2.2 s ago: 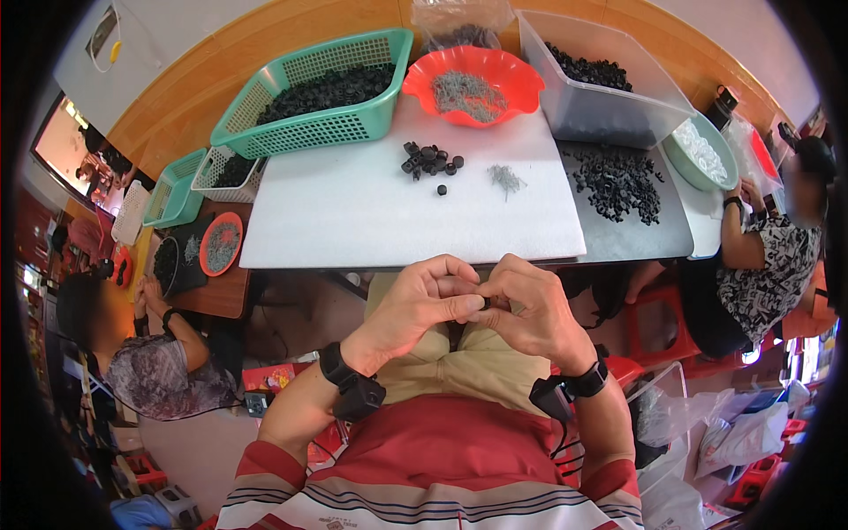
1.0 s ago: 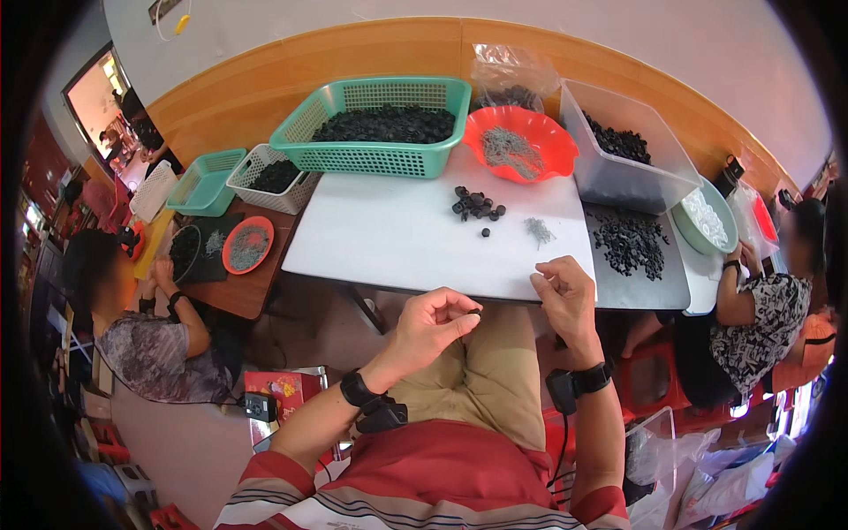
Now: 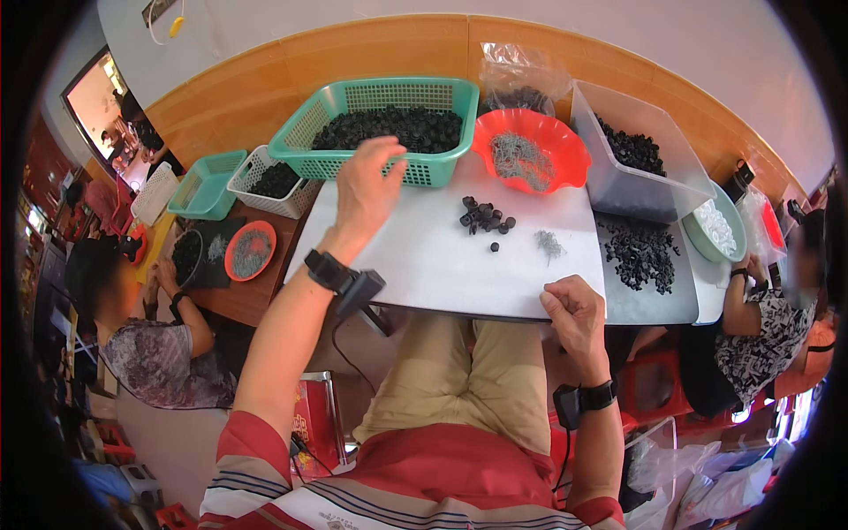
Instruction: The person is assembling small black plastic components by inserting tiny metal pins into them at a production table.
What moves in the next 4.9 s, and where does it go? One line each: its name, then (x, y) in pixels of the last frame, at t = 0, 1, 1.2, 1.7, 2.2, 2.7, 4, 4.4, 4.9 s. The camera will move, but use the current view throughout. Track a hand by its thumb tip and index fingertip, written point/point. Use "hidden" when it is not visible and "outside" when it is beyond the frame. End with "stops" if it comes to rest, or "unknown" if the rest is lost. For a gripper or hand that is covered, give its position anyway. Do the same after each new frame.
left hand: (399, 161)/(395, 147) (465, 235)/(464, 222) (467, 236)/(467, 220) (469, 242)/(471, 228) (470, 242)/(473, 229) (464, 241)/(470, 229) (463, 244)/(470, 229) (464, 246)/(469, 229) (465, 238)/(466, 222)
right hand: (546, 297)/(547, 294) (543, 302)/(545, 298) (543, 302)/(546, 299) (545, 303)/(547, 300) (540, 300)/(541, 294) (504, 253)/(501, 236) (489, 245)/(489, 227) (488, 245)/(487, 226) (492, 245)/(500, 223)

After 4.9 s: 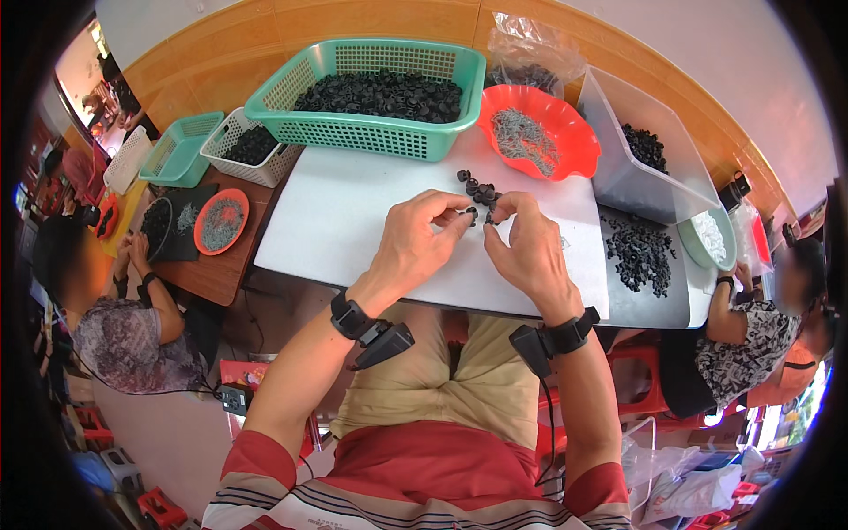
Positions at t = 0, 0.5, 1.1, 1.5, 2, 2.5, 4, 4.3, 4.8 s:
small black plastic insert: (470, 212) (482, 243) (486, 246) (489, 252) (489, 255) (490, 254) (529, 292) (531, 296) (535, 295)
left hand: (463, 221)/(465, 203) (474, 245)/(479, 241) (479, 246)/(487, 242) (484, 255)/(488, 251) (485, 259)/(489, 253) (484, 255)/(489, 251) (521, 294)/(529, 285) (528, 299)/(532, 289) (527, 292)/(535, 285)
right hand: (492, 231)/(504, 207) (482, 263)/(495, 245) (555, 254)/(560, 247) (556, 256)/(558, 244) (561, 258)/(560, 257) (566, 263)/(565, 260) (529, 290)/(534, 282) (536, 288)/(534, 286) (532, 308)/(540, 285)

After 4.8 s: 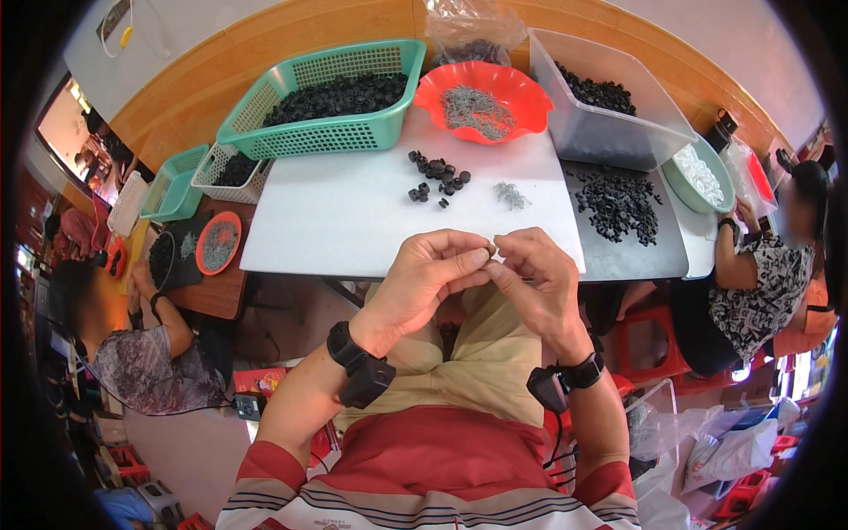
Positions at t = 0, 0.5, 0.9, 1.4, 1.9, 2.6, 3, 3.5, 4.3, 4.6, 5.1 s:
small black plastic insert: (492, 256) (496, 253) (495, 249) (499, 250) (502, 251) (513, 248) (522, 245) (523, 242) (510, 246) (505, 248) (494, 249)
tiny metal pin: (494, 252) hidden hidden hidden hidden (505, 242) (512, 238) (513, 236) (501, 241) (496, 243) (484, 244)
round black plastic cap: (415, 195) (415, 195) (415, 195) (415, 195) (415, 195) (415, 195) (414, 195) (415, 197) (441, 219) (448, 225) (456, 234)
left hand: (479, 252)/(490, 245) (479, 244)/(493, 248) (478, 241)/(491, 233) (480, 242)/(491, 235) (486, 242)/(489, 241) (456, 230)/(450, 217) (413, 205)/(410, 188) (415, 206)/(413, 192) (431, 219)/(438, 209) (437, 228)/(444, 214) (441, 235)/(453, 221)
right hand: (493, 269)/(495, 245) (488, 266)/(496, 234) (487, 262)/(491, 230) (492, 263)/(502, 239) (498, 257)/(508, 242) (503, 256)/(519, 241) (513, 253)/(526, 240) (516, 250)/(524, 240) (506, 253)/(511, 244) (501, 255)/(506, 246) (488, 257)/(495, 248)

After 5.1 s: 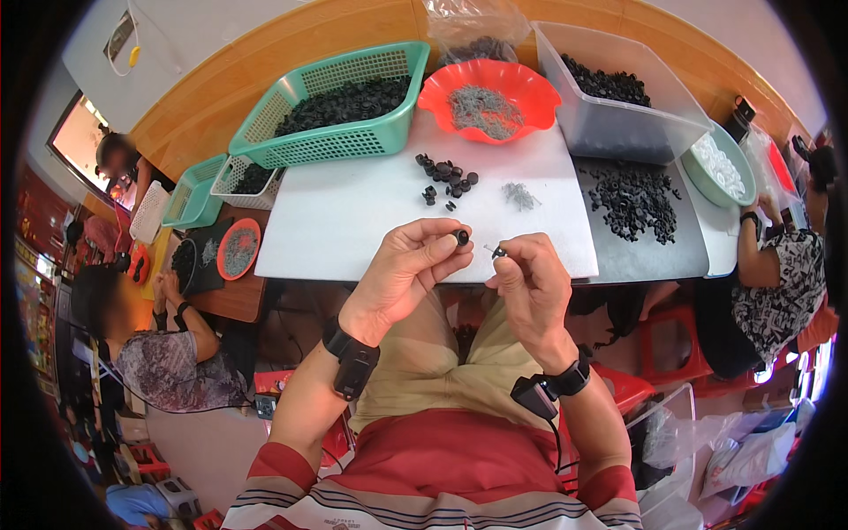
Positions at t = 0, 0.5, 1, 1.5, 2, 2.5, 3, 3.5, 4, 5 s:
round black plastic cap: (461, 237) (467, 245) (474, 251) (480, 257) (486, 260) (489, 264) (498, 261) (491, 268) (483, 273) (433, 208)
left hand: (446, 239)/(458, 224) (451, 247)/(462, 230) (460, 255)/(470, 238) (466, 260)/(477, 246) (472, 264)/(483, 250) (477, 270)/(488, 255) (477, 266)/(497, 253) (476, 268)/(488, 253) (478, 275)/(478, 259) (434, 215)/(434, 204)
right hand: (494, 260)/(500, 251) (481, 263)/(489, 251) (479, 266)/(485, 252) (484, 267)/(490, 250) (485, 270)/(493, 253) (488, 273)/(495, 258) (493, 272)/(507, 261) (485, 279)/(489, 257) (486, 285)/(482, 266) (492, 278)/(495, 254)

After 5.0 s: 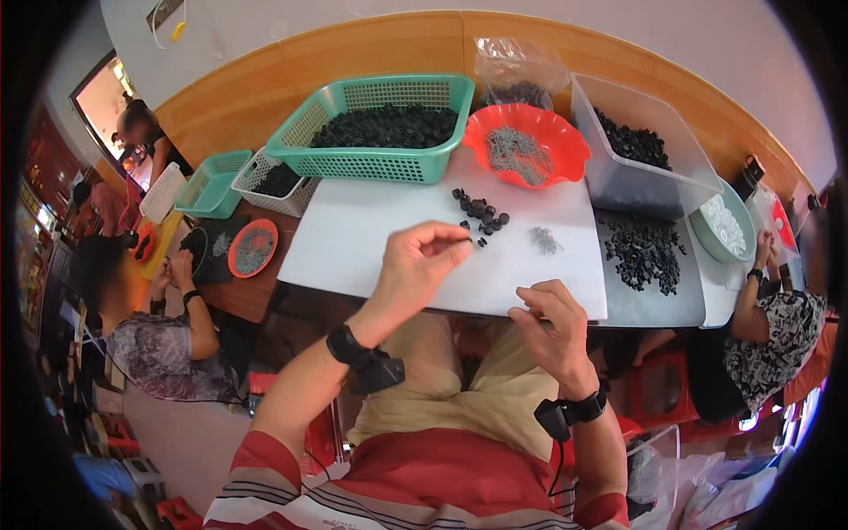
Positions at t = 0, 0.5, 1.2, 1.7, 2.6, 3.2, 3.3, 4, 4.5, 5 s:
small black plastic insert: (464, 234) (464, 234) (467, 237) (465, 238) (468, 252) (489, 273) (493, 276) (501, 284) (501, 297) (506, 295)
tiny metal pin: hidden hidden hidden hidden (541, 255) (512, 277) (506, 280) (508, 285) (509, 288) (509, 292)
left hand: (469, 248)/(469, 238) (405, 160)/(399, 146) (461, 241)/(465, 229) (459, 248)/(461, 240) (464, 261)/(467, 254) (488, 283)/(490, 263) (491, 288)/(492, 266) (494, 302)/(505, 276) (503, 305)/(502, 295) (500, 299)/(502, 291)
right hand: (512, 312)/(519, 291) (529, 303)/(531, 289) (531, 304)/(531, 294) (554, 275)/(555, 264) (546, 270)/(545, 260) (517, 280)/(523, 267) (511, 283)/(519, 269) (505, 289)/(516, 276) (511, 296)/(508, 290) (508, 308)/(505, 280)

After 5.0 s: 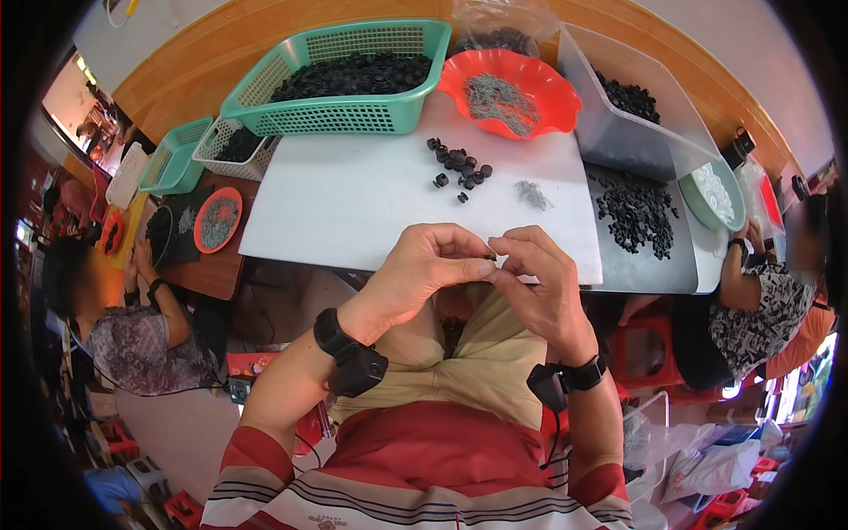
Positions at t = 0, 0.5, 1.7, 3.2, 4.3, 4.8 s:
small black plastic insert: (494, 260) (493, 252) (500, 250) (521, 243) stops
tiny metal pin: (497, 256) hidden (495, 245) (513, 237) stops
left hand: (487, 263)/(488, 254) (481, 244)/(491, 236) (484, 244)/(490, 239) (439, 194)/(440, 174) (445, 200)/(440, 184) (440, 199)/(442, 183)
right hand: (495, 273)/(492, 242) (491, 267)/(492, 240) (494, 262)/(504, 243) (518, 251)/(521, 238) stops

